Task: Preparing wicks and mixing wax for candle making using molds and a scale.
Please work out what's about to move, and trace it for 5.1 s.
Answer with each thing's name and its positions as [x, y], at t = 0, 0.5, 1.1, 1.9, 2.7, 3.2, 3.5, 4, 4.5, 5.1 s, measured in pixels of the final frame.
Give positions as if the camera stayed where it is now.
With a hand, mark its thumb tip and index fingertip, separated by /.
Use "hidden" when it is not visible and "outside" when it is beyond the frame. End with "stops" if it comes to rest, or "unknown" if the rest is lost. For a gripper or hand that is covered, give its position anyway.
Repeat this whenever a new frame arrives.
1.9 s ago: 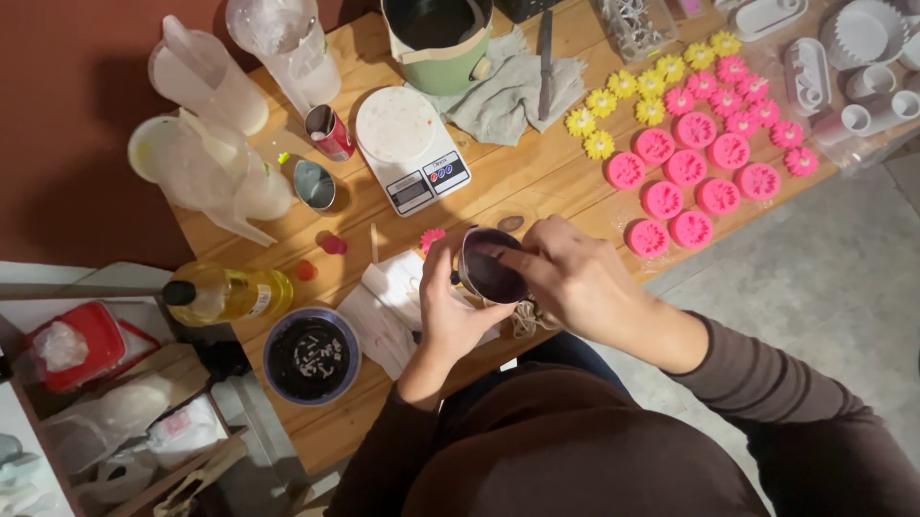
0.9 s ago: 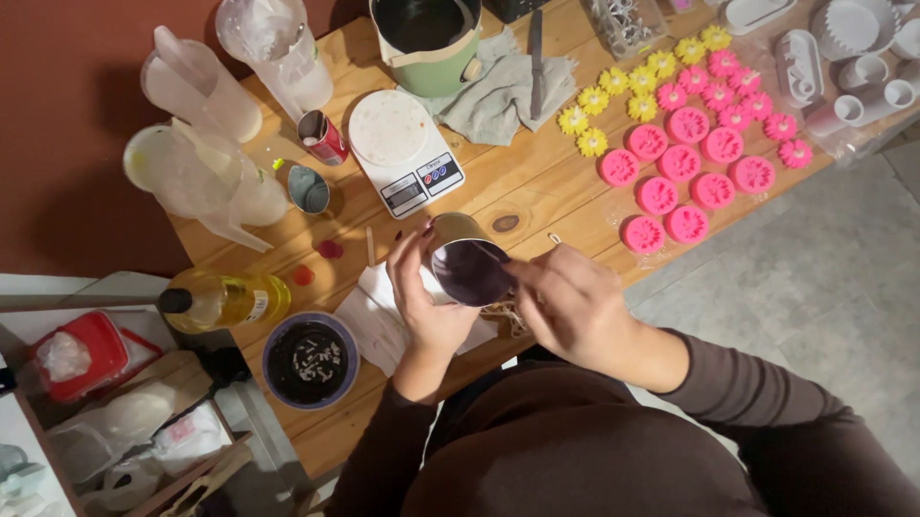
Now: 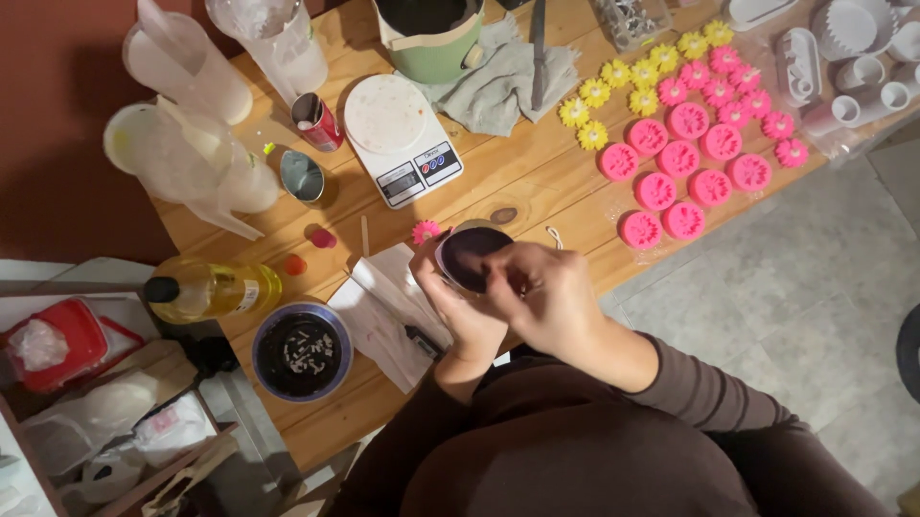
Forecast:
metal cup of purple wax: [473, 258] [473, 261] [474, 260] [488, 255] [494, 258] [497, 252] stops
wooden stir stick: [489, 263] [488, 257] [484, 266] [495, 281] [518, 283] [512, 271] [522, 259] [520, 271] [520, 264] [517, 275]
left hand: [514, 264]/[441, 239] [509, 262]/[436, 241] [510, 264]/[435, 242] [490, 255]/[452, 238] [503, 259]/[463, 240] [502, 254]/[464, 227] [499, 255]/[466, 226] [494, 253]/[467, 225] [501, 253]/[468, 224] [502, 258]/[470, 224]
right hand: [497, 265]/[500, 259] [495, 274]/[495, 267] [493, 279]/[492, 271] [525, 313]/[510, 299] [548, 303]/[532, 290] [532, 305]/[522, 289] [542, 294]/[533, 280] [540, 289]/[532, 277] [533, 298]/[528, 282] [527, 294]/[523, 276]

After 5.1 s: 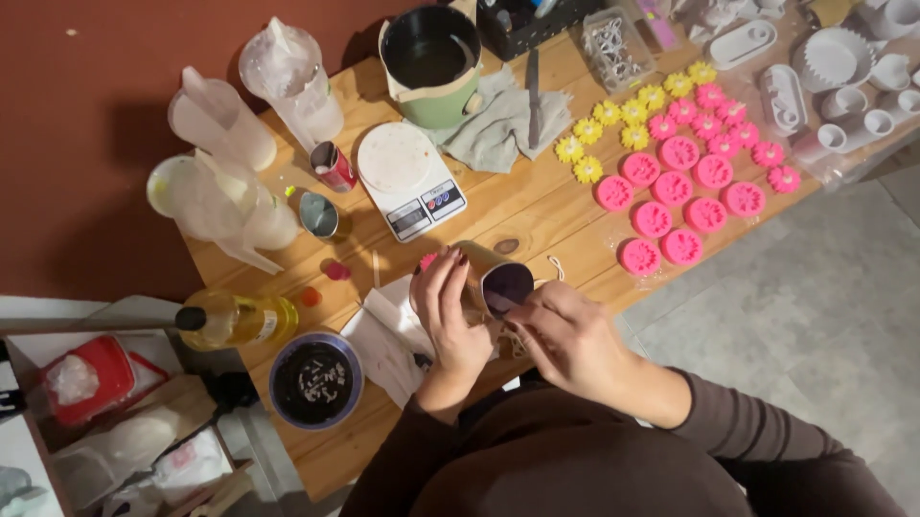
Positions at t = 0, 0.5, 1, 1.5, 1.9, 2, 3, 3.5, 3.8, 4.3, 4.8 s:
wooden stir stick: [509, 303] [511, 289] [512, 289] [520, 301] [503, 308] [502, 307] [507, 291] [502, 307] [510, 289] [515, 281] [533, 291]
right hand: [520, 320]/[515, 304] [520, 323]/[516, 311] [530, 312]/[524, 294] [545, 309]/[539, 300] [525, 328]/[521, 314] [520, 333]/[516, 322] [527, 309]/[523, 295] [518, 320]/[519, 310] [520, 318]/[515, 306] [544, 308]/[540, 299] [572, 325]/[554, 303]

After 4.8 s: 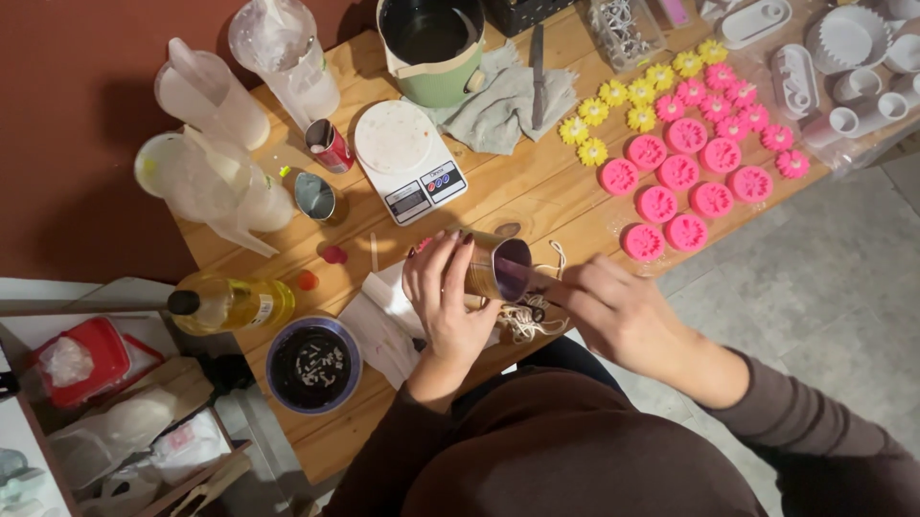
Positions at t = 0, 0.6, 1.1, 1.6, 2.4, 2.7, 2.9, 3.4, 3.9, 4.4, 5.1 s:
metal cup of purple wax: [493, 267] [486, 268] [486, 289] [497, 302] [502, 304] [506, 307] [506, 306] [499, 298] [496, 289] [490, 278] [486, 279]
wooden stir stick: [533, 277] [529, 267] [516, 284] [507, 308] [508, 311] [517, 300] [510, 321] [511, 296] [500, 298] [515, 289] [513, 276]
left hand: [501, 274]/[466, 238] [505, 281]/[452, 241] [510, 316]/[465, 269] [518, 331]/[483, 276] [520, 336]/[487, 273] [521, 336]/[487, 272] [523, 337]/[491, 271] [514, 315]/[466, 253] [511, 304]/[463, 247] [484, 288]/[468, 251] [488, 282]/[454, 252]
right hand: [573, 312]/[555, 290] [567, 304]/[552, 288] [549, 307]/[543, 294] [533, 325]/[510, 307] [551, 332]/[532, 316] [553, 331]/[525, 310] [558, 341]/[543, 333] [552, 335]/[524, 317] [541, 332]/[513, 306] [535, 316]/[524, 293] [528, 298]/[523, 284]

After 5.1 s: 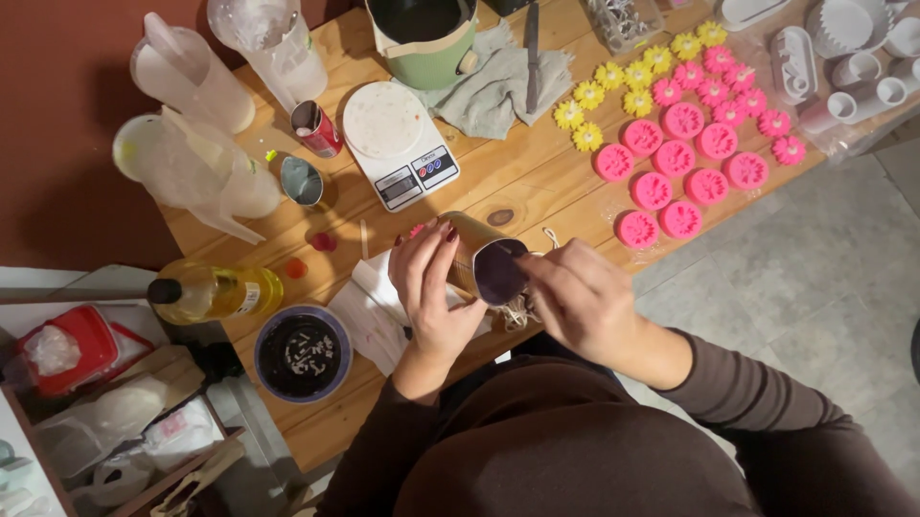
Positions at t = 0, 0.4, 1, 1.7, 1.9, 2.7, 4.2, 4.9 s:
metal cup of purple wax: [486, 260] [478, 261] [481, 262] [483, 262] [483, 262] [406, 104] [378, 81] [378, 81]
wooden stir stick: [513, 257] [522, 264] [498, 280] [497, 280] [490, 279] [417, 123] [395, 76] [395, 76]
green wax melting pot: [423, 36] [423, 36] [423, 36] [423, 36] [423, 36] [423, 36] outside outside
left hand: [487, 263]/[453, 231] [487, 267]/[439, 233] [490, 270]/[440, 238] [491, 269]/[442, 236] [489, 265]/[443, 233] [430, 125]/[378, 80] [477, 262]/[456, 245] [472, 279]/[452, 266]
right hand: [529, 281]/[524, 266] [543, 284]/[539, 269] [527, 315]/[516, 298] [528, 315]/[516, 299] [524, 314]/[515, 300] [563, 36]/[562, 18] outside outside

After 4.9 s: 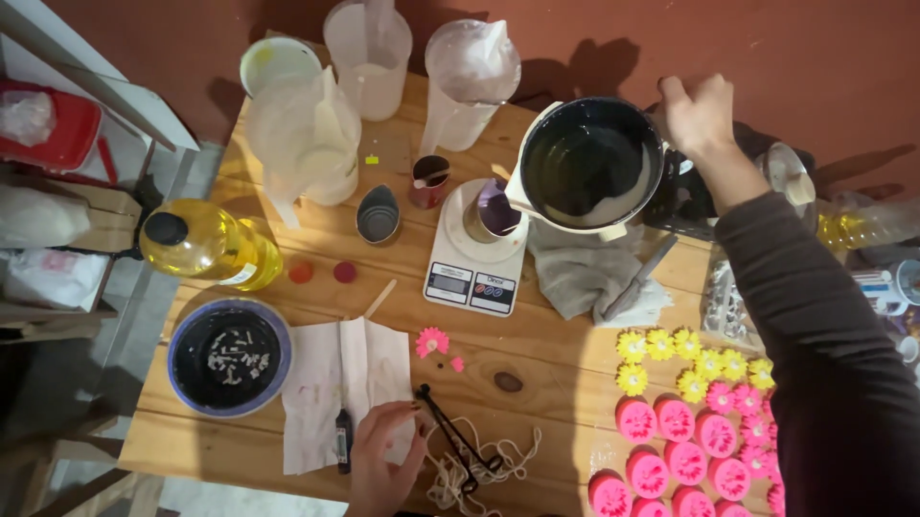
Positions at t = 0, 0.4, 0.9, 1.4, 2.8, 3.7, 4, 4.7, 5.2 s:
left hand: [419, 437]/[411, 410] [417, 442]/[412, 416] [417, 444]/[414, 420] [415, 443]/[412, 420] [408, 436]/[413, 420] [411, 420]/[417, 408] [460, 379]/[466, 365] [432, 478]/[445, 459] [426, 438]/[446, 422]
right hand: [668, 77]/[667, 93] [665, 68]/[678, 106] [663, 58]/[670, 88] [661, 47]/[672, 83] [668, 110]/[659, 132] [670, 98]/[664, 108] [576, 328]/[563, 330] [484, 470]/[462, 479] [470, 442]/[447, 445]

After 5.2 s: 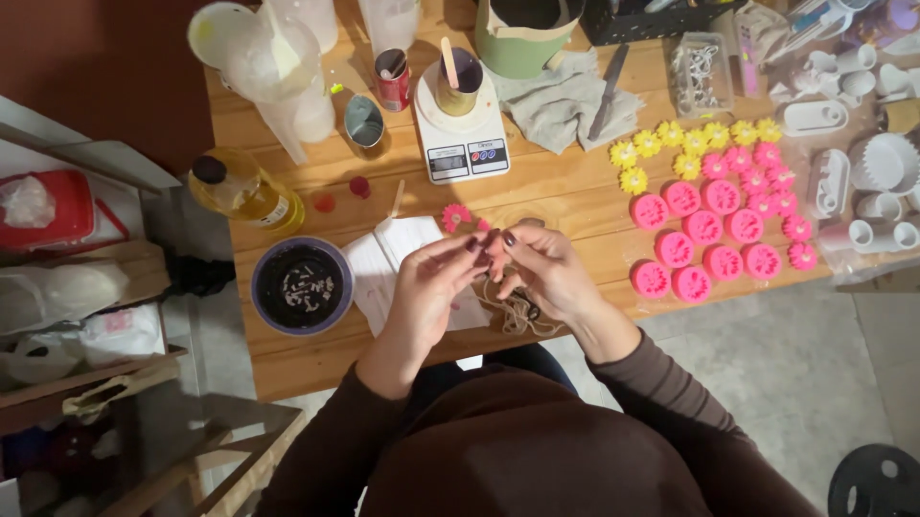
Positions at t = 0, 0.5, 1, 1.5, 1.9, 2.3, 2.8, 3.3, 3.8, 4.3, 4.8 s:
metal cup of purple wax: [459, 80] [459, 80] [459, 80] [457, 82] [473, 91] [494, 155] [518, 246] [544, 268] [584, 272] [597, 274] [596, 279]
wooden stir stick: [448, 63] [448, 63] [448, 63] [458, 57] [488, 76] [508, 129] [537, 229] [575, 261] [613, 269] [615, 284] [616, 288]
left hand: [476, 255]/[486, 239] [416, 264]/[427, 252] [457, 159]/[424, 113] [479, 103]/[424, 52] [492, 107]/[453, 54] [510, 177]/[479, 115] [533, 274]/[515, 216] [557, 297]/[541, 234] [598, 304]/[581, 234] [605, 306]/[591, 236] [606, 310]/[594, 239]
right hand: [512, 240]/[495, 252] [445, 288]/[447, 283] [507, 135]/[506, 135] [457, 53]/[455, 46] [493, 88]/[494, 82] [509, 144]/[509, 135] [532, 248]/[532, 236] [582, 295]/[566, 269] [625, 315]/[610, 293] [630, 324]/[614, 300] [627, 325]/[608, 299]

